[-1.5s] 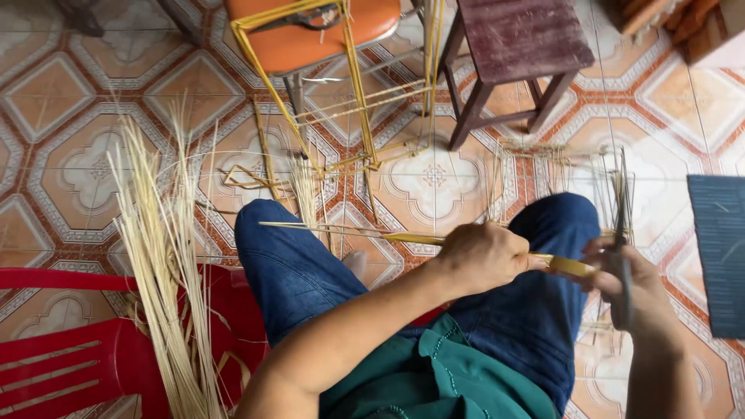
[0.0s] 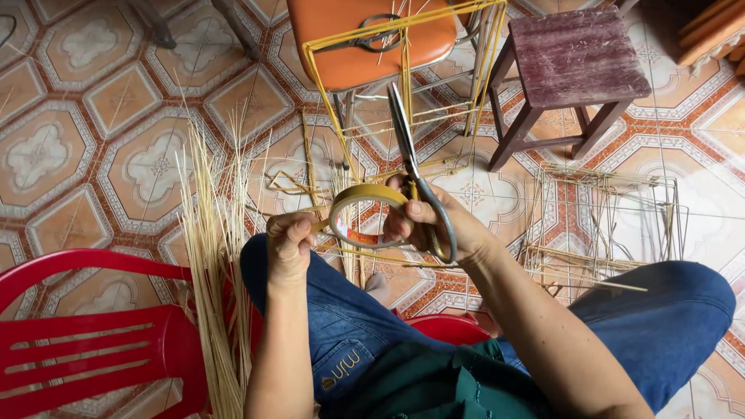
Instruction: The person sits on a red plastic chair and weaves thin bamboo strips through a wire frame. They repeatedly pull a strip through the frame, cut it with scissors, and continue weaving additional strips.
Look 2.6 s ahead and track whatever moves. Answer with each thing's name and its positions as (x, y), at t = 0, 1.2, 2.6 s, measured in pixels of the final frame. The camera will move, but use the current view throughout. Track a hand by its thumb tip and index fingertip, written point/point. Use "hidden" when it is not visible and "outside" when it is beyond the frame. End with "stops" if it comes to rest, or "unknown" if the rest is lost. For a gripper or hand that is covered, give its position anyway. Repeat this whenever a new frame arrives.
roll of yellow-brown tape: (368, 215) (390, 216) (385, 231)
long thin bamboo stick bundle wrapped in tape: (466, 263) hidden (483, 257)
left hand: (304, 223)/(310, 221) (360, 237)/(364, 241) (300, 232)/(304, 236)
right hand: (411, 208)/(390, 192) (409, 195)/(398, 189) (409, 219)/(401, 204)

